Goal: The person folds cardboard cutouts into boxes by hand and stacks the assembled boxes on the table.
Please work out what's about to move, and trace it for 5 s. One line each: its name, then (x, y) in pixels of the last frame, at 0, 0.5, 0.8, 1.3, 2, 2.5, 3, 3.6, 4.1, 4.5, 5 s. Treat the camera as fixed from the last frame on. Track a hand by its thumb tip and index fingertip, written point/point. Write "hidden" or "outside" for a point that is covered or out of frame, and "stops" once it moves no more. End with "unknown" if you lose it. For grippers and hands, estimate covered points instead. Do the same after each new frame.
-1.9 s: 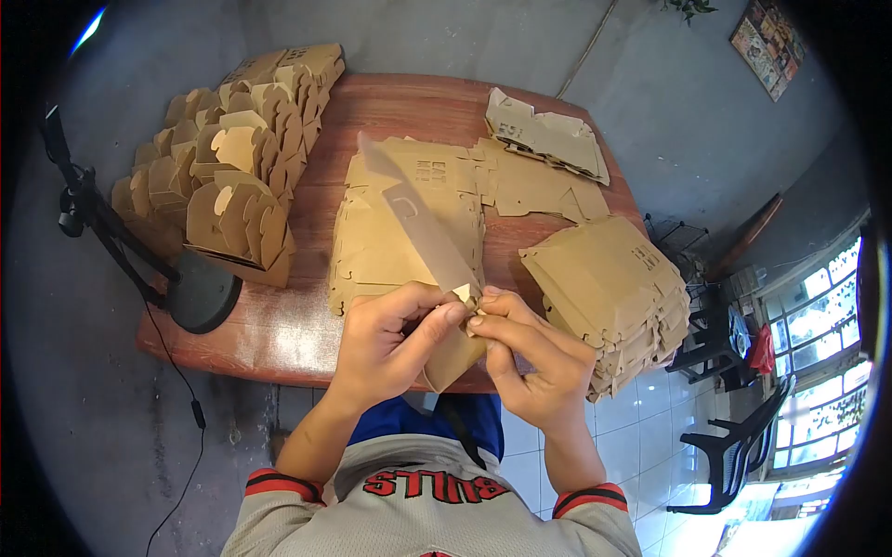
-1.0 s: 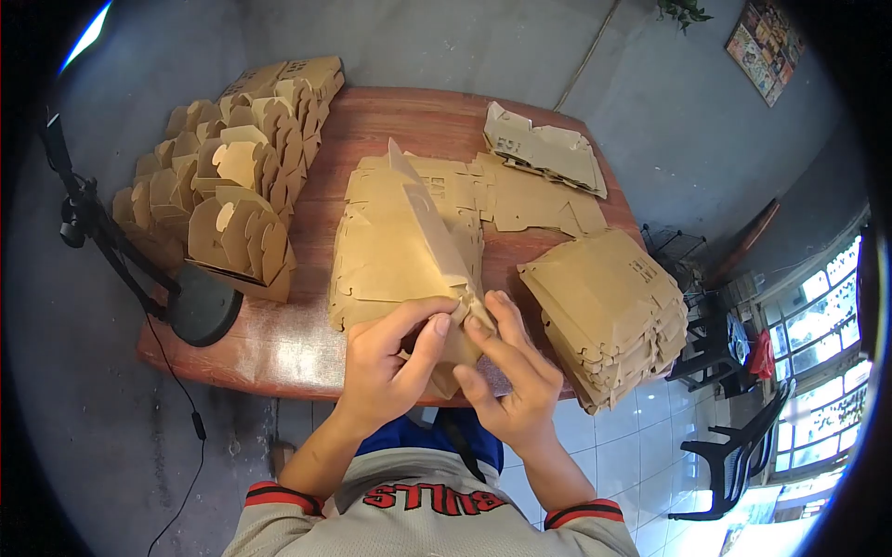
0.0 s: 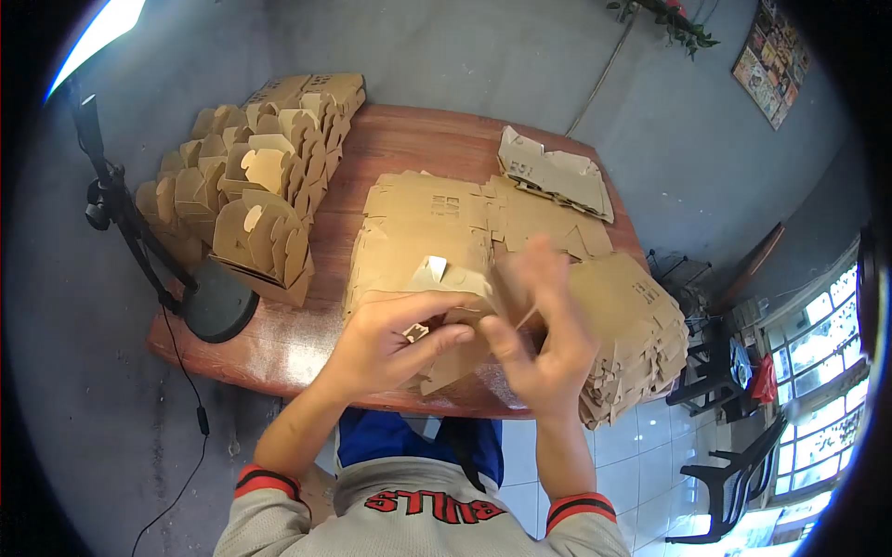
brown cardboard "EAT ME!" box: (457, 327) (469, 335) (469, 329) (465, 314) (458, 312) (426, 336) (420, 366) (412, 354) (412, 345) (418, 330) (416, 329)
left hand: (464, 335)/(468, 302) (468, 317)/(471, 319) (465, 315)/(465, 312) (463, 329)/(467, 320) (454, 319)/(455, 309) (416, 308)/(418, 306) (421, 334)/(436, 321) (398, 301)/(419, 288) (418, 342)/(430, 328) (437, 342)/(443, 322) (431, 344)/(435, 320)
right hand: (493, 306)/(529, 256) (515, 303)/(521, 283) (517, 330)/(511, 311) (511, 324)/(510, 308) (478, 331)/(479, 298) (467, 345)/(468, 304) (440, 337)/(441, 312) (428, 399)/(417, 372) (438, 363)/(441, 342) (452, 337)/(465, 329) (448, 340)/(451, 326)

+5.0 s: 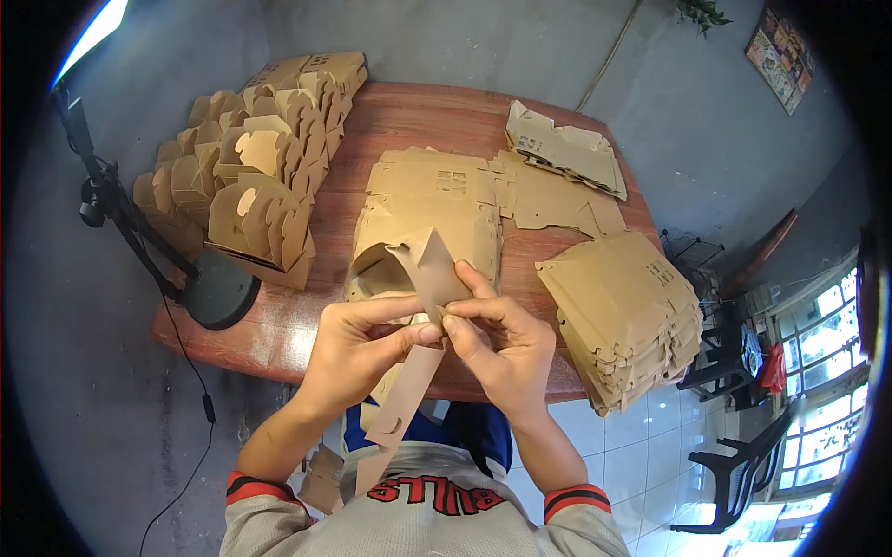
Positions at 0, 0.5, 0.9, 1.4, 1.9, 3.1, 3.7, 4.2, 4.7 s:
brown cardboard "EAT ME!" box: (415, 313) (400, 291) (420, 267) (425, 315) (425, 332) (432, 311) (442, 321) (441, 310) (457, 310)
left hand: (432, 330)/(437, 303) (415, 279)/(421, 261) (399, 273)/(388, 238) (397, 271)/(393, 242) (407, 278)/(406, 262) (408, 279)/(408, 266) (414, 288)/(411, 275) (415, 294)/(408, 284) (400, 285)/(396, 268)
right hand: (450, 325)/(453, 310) (437, 358)/(464, 274) (457, 338)/(476, 286) (495, 265)/(472, 230) (447, 290)/(462, 241) (430, 293)/(469, 233) (431, 294)/(463, 234) (432, 302)/(460, 233) (426, 290)/(440, 232)

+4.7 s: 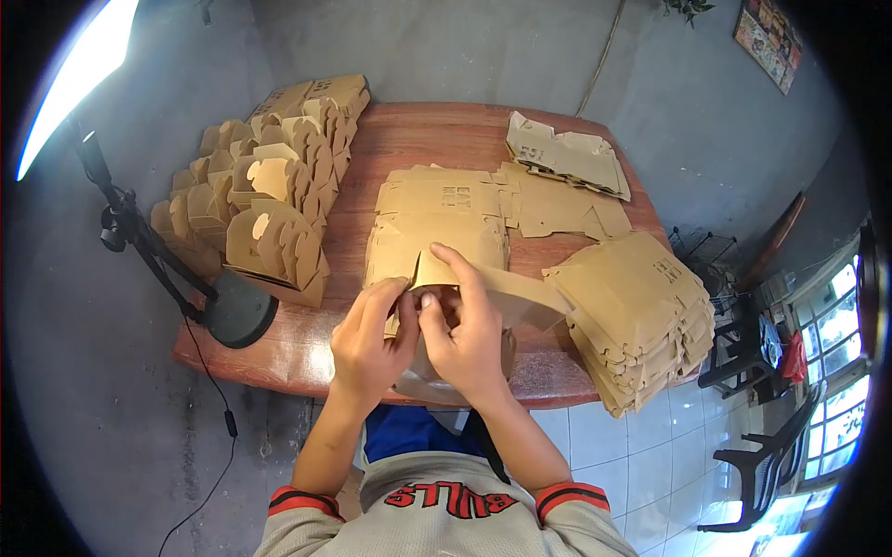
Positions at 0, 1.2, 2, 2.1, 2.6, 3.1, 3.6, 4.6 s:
brown cardboard "EAT ME!" box: (460, 317) (426, 303) (414, 314) (413, 312) (435, 324) (445, 325) (434, 355) (429, 342)
left hand: (406, 296)/(400, 281) (453, 320)/(454, 310) (461, 324)/(459, 302) (460, 320)/(455, 299) (467, 353)/(460, 319) (381, 308)/(378, 287) (369, 368)/(387, 343) (373, 382)/(378, 348)
right hand: (430, 300)/(440, 245) (490, 315)/(498, 300) (480, 326)/(481, 308) (477, 330)/(478, 314) (503, 297)/(509, 291) (509, 305)/(521, 275) (492, 368)/(493, 317) (477, 364)/(489, 343)

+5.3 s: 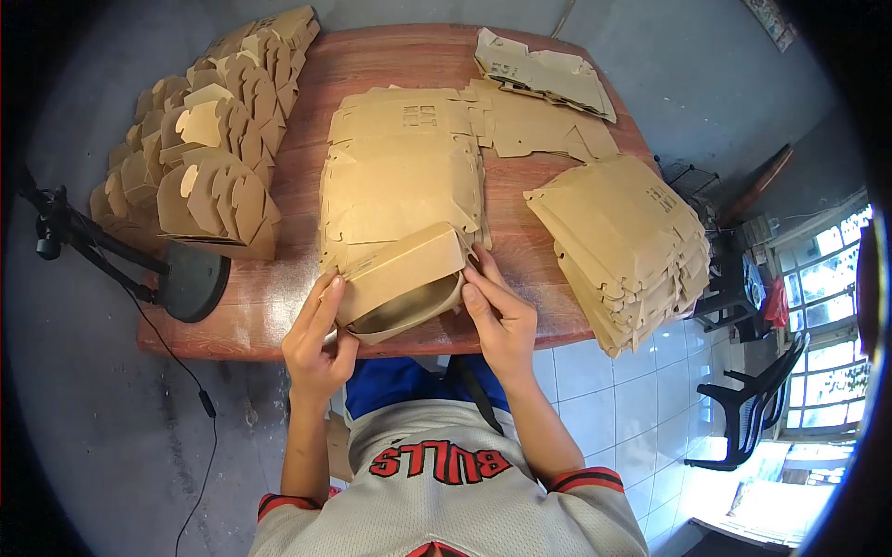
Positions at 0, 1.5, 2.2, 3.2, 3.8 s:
brown cardboard "EAT ME!" box: (401, 283) (410, 243) (436, 273) (401, 278) (413, 263)
left hand: (338, 329)/(339, 278) (356, 311)/(344, 250) (410, 334)/(362, 275) (377, 323)/(332, 275) (372, 318)/(381, 311)
right hand: (464, 290)/(466, 268) (379, 310)/(388, 284) (503, 230)/(529, 180) (434, 287)/(484, 211) (498, 261)/(483, 228)

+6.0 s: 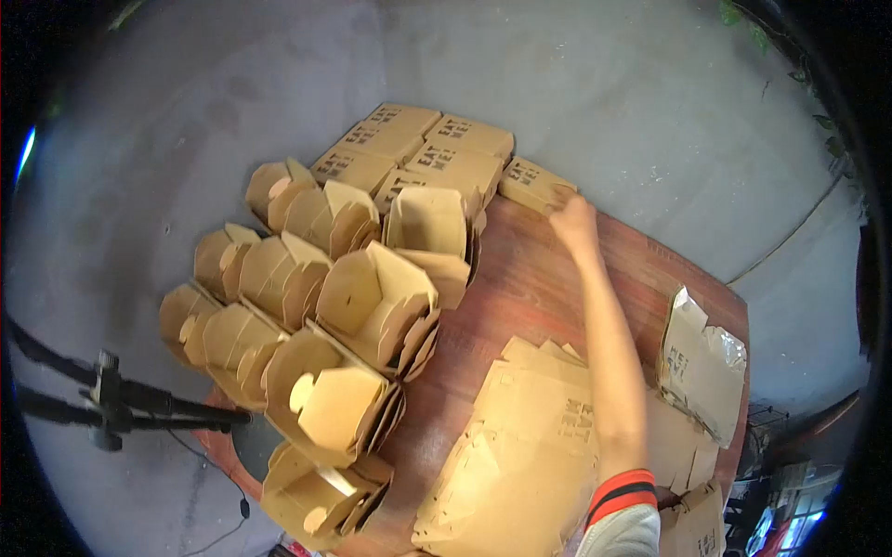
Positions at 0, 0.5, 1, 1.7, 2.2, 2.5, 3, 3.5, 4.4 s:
brown cardboard box cutout: (523, 453) (523, 453) (528, 456) (708, 452) outside outside outside outside outside
right hand: (529, 222)/(537, 198) (496, 306)/(504, 273) (507, 556)/(524, 515) outside/(741, 541) unknown

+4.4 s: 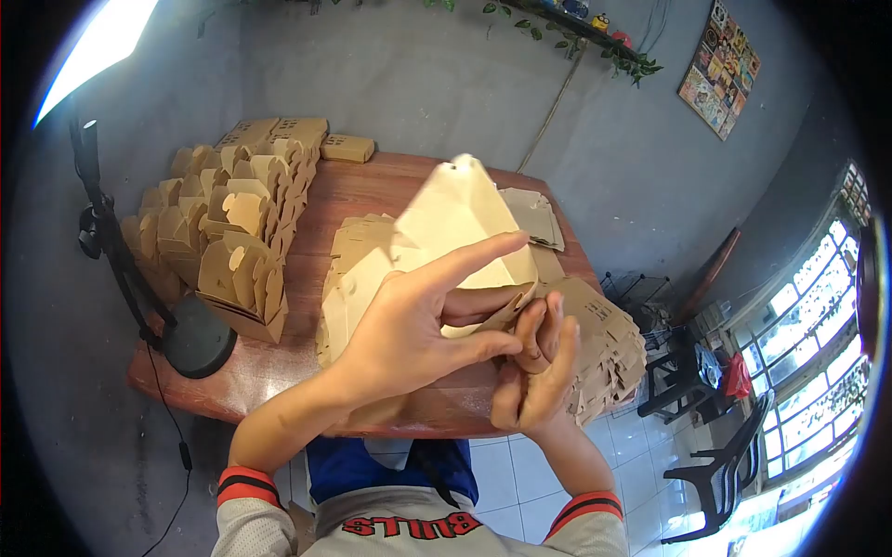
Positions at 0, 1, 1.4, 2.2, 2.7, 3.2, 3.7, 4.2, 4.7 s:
brown cardboard box cutout: (446, 251) (477, 218) (421, 278) (410, 277) (425, 270) (426, 290) (393, 303) (388, 306) (392, 292)
left hand: (512, 347)/(510, 229) (390, 288)/(403, 266) (399, 320)/(406, 314) (404, 324)/(411, 316) (410, 320)/(413, 314) (403, 312)/(406, 303) (400, 305)/(408, 297) (389, 303)/(402, 299) (369, 304)/(386, 299)
right hand: (512, 363)/(562, 312) (489, 300)/(494, 287) (418, 334)/(421, 318) (424, 336)/(429, 324) (412, 340)/(422, 321) (430, 315)/(441, 289) (435, 329)/(424, 309) (436, 330)/(422, 312) (443, 303)/(439, 289)

